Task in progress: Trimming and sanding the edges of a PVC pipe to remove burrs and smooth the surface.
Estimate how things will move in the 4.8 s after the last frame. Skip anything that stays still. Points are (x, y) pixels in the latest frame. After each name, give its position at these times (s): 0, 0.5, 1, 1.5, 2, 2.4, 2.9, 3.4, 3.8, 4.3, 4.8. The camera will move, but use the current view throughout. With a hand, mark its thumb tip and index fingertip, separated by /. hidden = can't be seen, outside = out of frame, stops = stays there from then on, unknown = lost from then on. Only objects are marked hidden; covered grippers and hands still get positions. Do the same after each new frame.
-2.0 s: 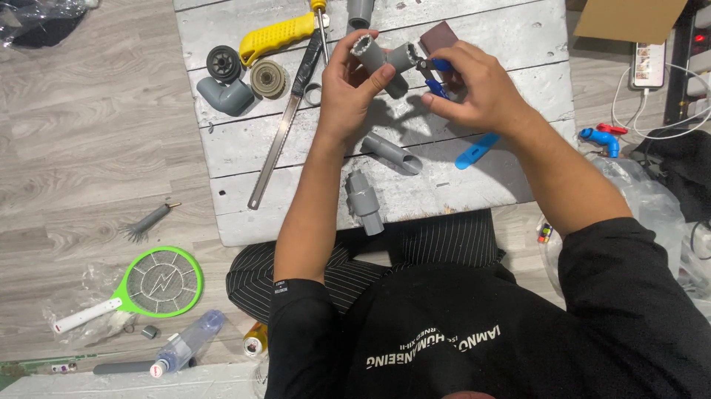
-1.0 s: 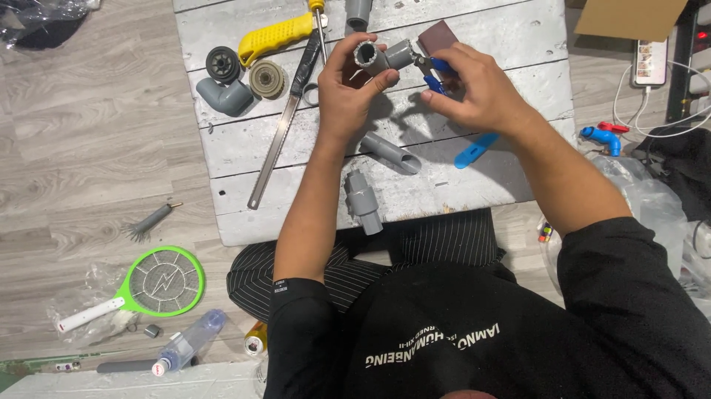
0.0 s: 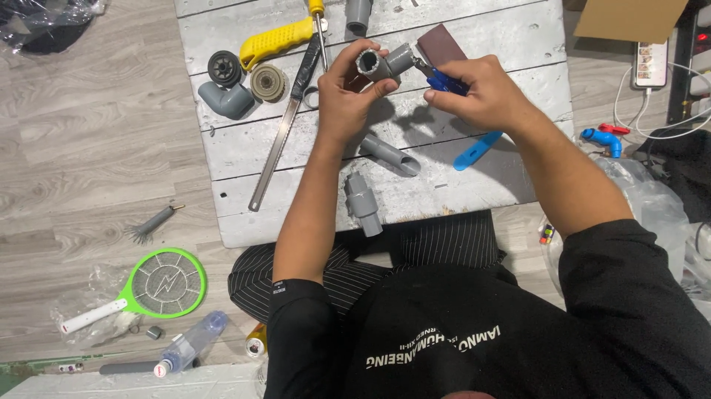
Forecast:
gray PVC tee fitting: (383, 65) (390, 72) (382, 60) (390, 62) (389, 65) (385, 64) (385, 64) (389, 62) (387, 58) (382, 59) (370, 57)
blue-handled flush cutters: (439, 78) (441, 80) (438, 76) (434, 78) (432, 82) (430, 81) (426, 79) (432, 76) (433, 70) (432, 69) (442, 57)
left hand: (399, 89)/(379, 49) (397, 86)/(381, 36) (394, 77)/(380, 44) (401, 82)/(387, 53) (397, 81)/(392, 63) (400, 83)/(388, 66) (400, 82)/(390, 66) (391, 89)/(393, 63) (393, 83)/(392, 58) (389, 78)/(386, 44) (383, 64)/(364, 31)
right hand: (428, 97)/(432, 90) (428, 103)/(439, 96) (426, 109)/(433, 58) (422, 108)/(433, 80) (423, 117)/(433, 79) (423, 117)/(428, 79) (417, 115)/(424, 76) (425, 102)/(436, 99) (423, 98)/(436, 96) (432, 98)/(436, 73) (440, 87)/(446, 26)

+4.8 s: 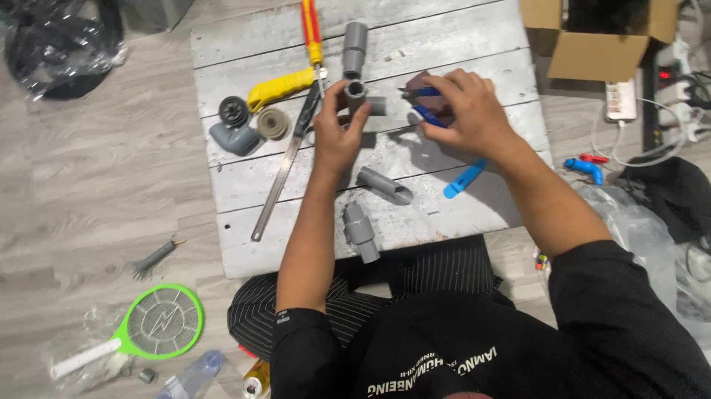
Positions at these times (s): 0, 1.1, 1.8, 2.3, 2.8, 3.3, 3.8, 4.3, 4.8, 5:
gray PVC tee fitting: (360, 103) (370, 100) (382, 108) (365, 106) (366, 108) (365, 107) (364, 107) (365, 111) (361, 118) (362, 117)
blue-handled flush cutters: (422, 102) (422, 101) (415, 108) (416, 108) (413, 110) (413, 110) (412, 108) (413, 110) stops
left hand: (372, 109)/(354, 83) (378, 109)/(365, 86) (376, 119)/(382, 89) (372, 112)/(360, 87) (373, 115)/(362, 93) (374, 115)/(359, 92) (375, 116)/(361, 94) (369, 113)/(357, 88) (359, 105)/(358, 82) (358, 105)/(360, 82)
right hand: (422, 127)/(424, 77) (425, 118)/(424, 85) (418, 134)/(415, 85) (422, 129)/(421, 85) (419, 132)/(418, 87) (419, 125)/(417, 95) (418, 127)/(417, 96) (419, 126)/(416, 97) stops

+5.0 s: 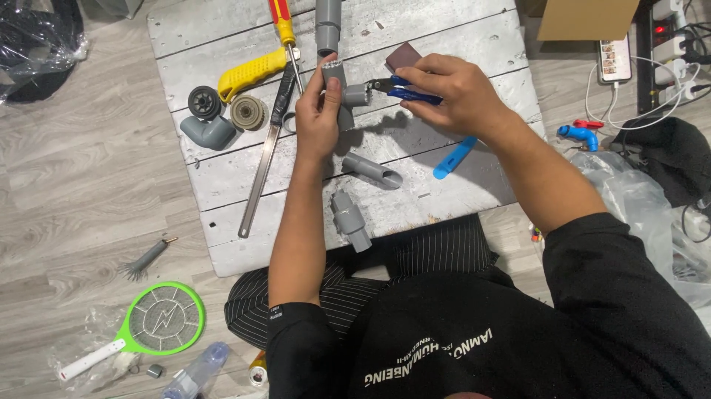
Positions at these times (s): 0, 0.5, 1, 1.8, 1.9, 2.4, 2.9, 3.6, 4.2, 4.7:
gray PVC tee fitting: (342, 94) (340, 83) (334, 76) (340, 75) (334, 74) (347, 79) (352, 78) (359, 85) (369, 76) (364, 72)
blue-handled flush cutters: (398, 88) (401, 81) (398, 85) (400, 80) (405, 69) (399, 87) (400, 82) (405, 83) (413, 74) (412, 79)
left hand: (337, 82)/(337, 56) (337, 80)/(328, 50) (337, 81)/(321, 52) (348, 87)/(326, 60) (342, 84)/(321, 53) (357, 93)/(336, 61) (363, 95)/(343, 64) (371, 99)/(348, 59) (386, 110)/(356, 61) (365, 95)/(356, 63)
right hand: (407, 101)/(399, 73) (406, 100)/(400, 65) (402, 108)/(395, 67) (403, 102)/(398, 62) (407, 91)/(407, 49) (402, 104)/(397, 68) (400, 95)/(397, 69) (413, 69)/(423, 84) (427, 56)/(431, 82) (424, 59)/(425, 86)

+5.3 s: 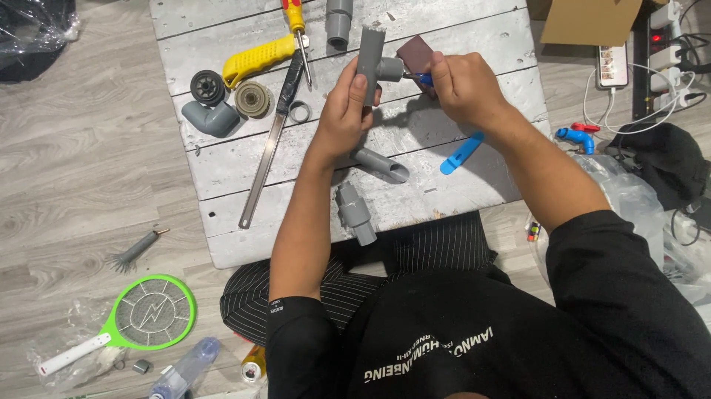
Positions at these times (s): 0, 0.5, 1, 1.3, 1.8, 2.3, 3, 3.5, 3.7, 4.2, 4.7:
gray PVC tee fitting: (372, 67) (369, 66) (363, 63) (367, 64) (368, 74) (367, 75) (368, 78) (358, 73) (357, 77) (365, 83) (375, 84)
blue-handled flush cutters: (422, 79) (423, 86) (418, 75) (418, 72) (418, 74) (417, 75) (409, 88) (419, 91) (426, 92) (425, 86) (420, 92)
left hand: (363, 78)/(374, 53) (349, 73)/(373, 54) (343, 72)/(364, 50) (347, 73)/(369, 56) (363, 78)/(375, 74) (368, 80)/(374, 76) (364, 79)/(378, 76) (365, 81)/(360, 56) (368, 95)/(359, 60) (380, 103)/(367, 69) (380, 101)/(375, 74)
right hand: (436, 57)/(427, 80) (434, 61)/(422, 96) (431, 62)/(421, 74) (430, 68)/(423, 57) (431, 68)/(424, 64) (426, 71)/(424, 67) (420, 78)/(420, 87) (420, 111)/(406, 96) (429, 109)/(409, 100) (420, 112)/(417, 69) (417, 120)/(420, 85)

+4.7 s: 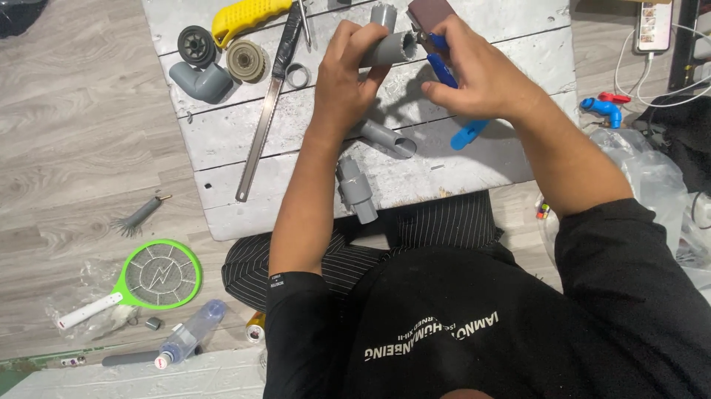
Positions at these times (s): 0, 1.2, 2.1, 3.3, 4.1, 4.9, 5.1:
gray PVC tee fitting: (384, 44) (378, 44) (388, 44) (386, 51) (383, 57) (386, 60) (389, 62)
blue-handled flush cutters: (437, 55) (436, 56) (448, 40) (443, 49) stops
left hand: (390, 65)/(384, 33) (370, 60)/(381, 34) (394, 71)/(392, 29) (384, 73)/(395, 35) (395, 79)/(393, 45) (398, 82)/(395, 48) (401, 84)/(402, 55)
right hand: (431, 88)/(437, 46) (423, 80)/(430, 72) (439, 65)/(436, 17) (434, 77)/(424, 27) (427, 74)/(428, 51) (431, 68)/(436, 43) (432, 70)/(432, 38)

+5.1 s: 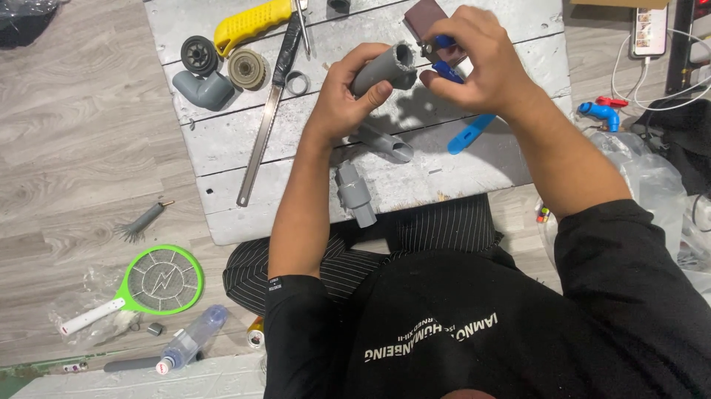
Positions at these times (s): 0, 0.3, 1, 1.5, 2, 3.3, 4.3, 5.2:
left hand: (396, 90)/(397, 61) (385, 83)/(400, 64) (374, 70)/(386, 94) (375, 67)/(385, 90) (373, 67)/(395, 80) (399, 82)/(388, 47) (399, 76)/(386, 40) (399, 78)/(386, 39)
right hand: (427, 76)/(426, 45) (423, 87)/(421, 44) (413, 87)/(414, 44) (416, 85)/(419, 53) (413, 87)/(413, 62) (427, 83)/(425, 72) stops

